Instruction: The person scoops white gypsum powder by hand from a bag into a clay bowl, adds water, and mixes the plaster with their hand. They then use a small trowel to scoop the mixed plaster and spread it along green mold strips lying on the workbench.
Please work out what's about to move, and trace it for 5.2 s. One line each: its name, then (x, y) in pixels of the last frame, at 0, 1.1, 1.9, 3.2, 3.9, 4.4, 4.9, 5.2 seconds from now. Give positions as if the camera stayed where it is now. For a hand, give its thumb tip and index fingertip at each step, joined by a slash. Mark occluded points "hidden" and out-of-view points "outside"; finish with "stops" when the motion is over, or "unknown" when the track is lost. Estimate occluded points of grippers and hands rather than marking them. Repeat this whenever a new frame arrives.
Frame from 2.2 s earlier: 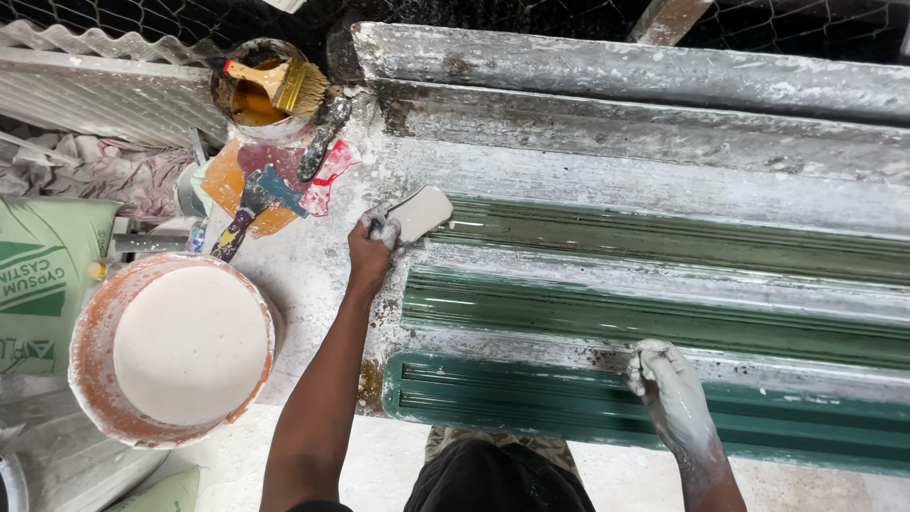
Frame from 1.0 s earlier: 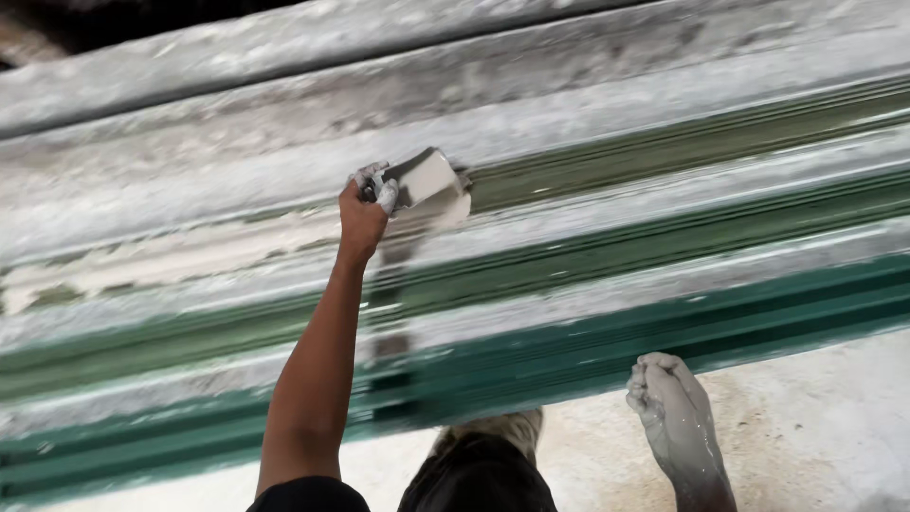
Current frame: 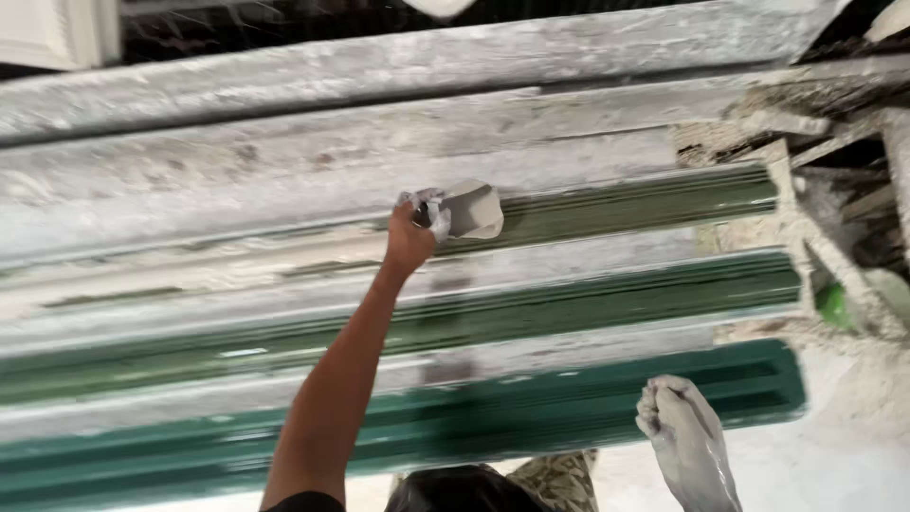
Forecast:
small metal plaster scoop: (468, 212) (756, 238) (514, 311) outside outside outside outside outside
left hand: (438, 209)/(432, 194) (738, 244)/(719, 233) (514, 326)/(487, 313) outside outside outside outside outside
right hand: (665, 391)/(655, 385) (853, 360)/(840, 355) (683, 324)/(677, 320) (56, 368)/(56, 368) outside outside outside outside

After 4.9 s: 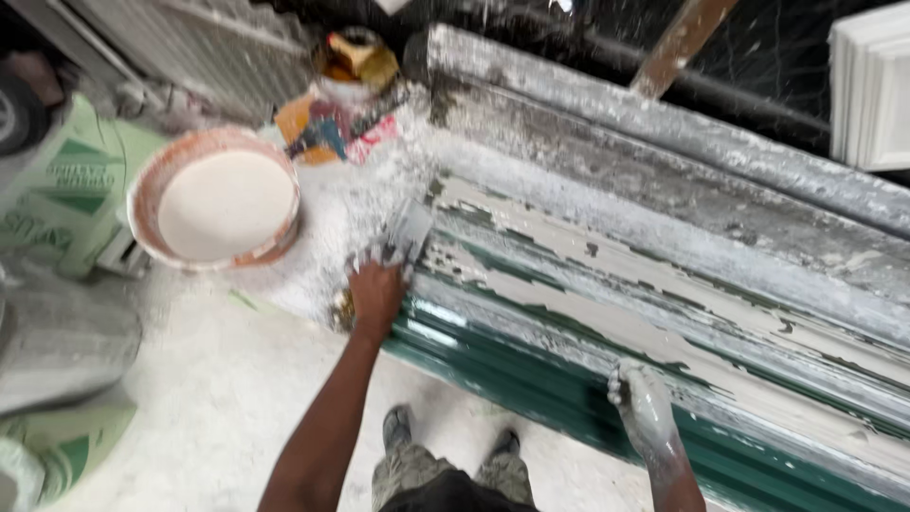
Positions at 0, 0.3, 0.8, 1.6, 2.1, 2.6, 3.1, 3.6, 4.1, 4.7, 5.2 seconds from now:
small metal plaster scoop: (411, 229) (419, 234) (315, 154) (256, 181) (223, 196) (292, 199) (395, 299) (378, 300) (415, 313) (521, 350) (644, 399)
left hand: (405, 281)/(401, 265) (402, 277)/(406, 268) (302, 220)/(296, 195) (267, 225)/(255, 218) (189, 196)/(192, 190) (254, 207)/(267, 193) (370, 297)/(377, 284) (355, 300)/(360, 282) (395, 310)/(399, 289) (503, 344)/(511, 325) (626, 390)/(629, 372)
right hand: (622, 359)/(616, 360) (568, 365)/(561, 365) (528, 352)/(521, 353) (484, 351)/(477, 353) (488, 343)/(482, 345) (516, 368)/(509, 366) (552, 418)/(544, 416) (544, 420)/(539, 417) (556, 438)/(549, 434) outside outside

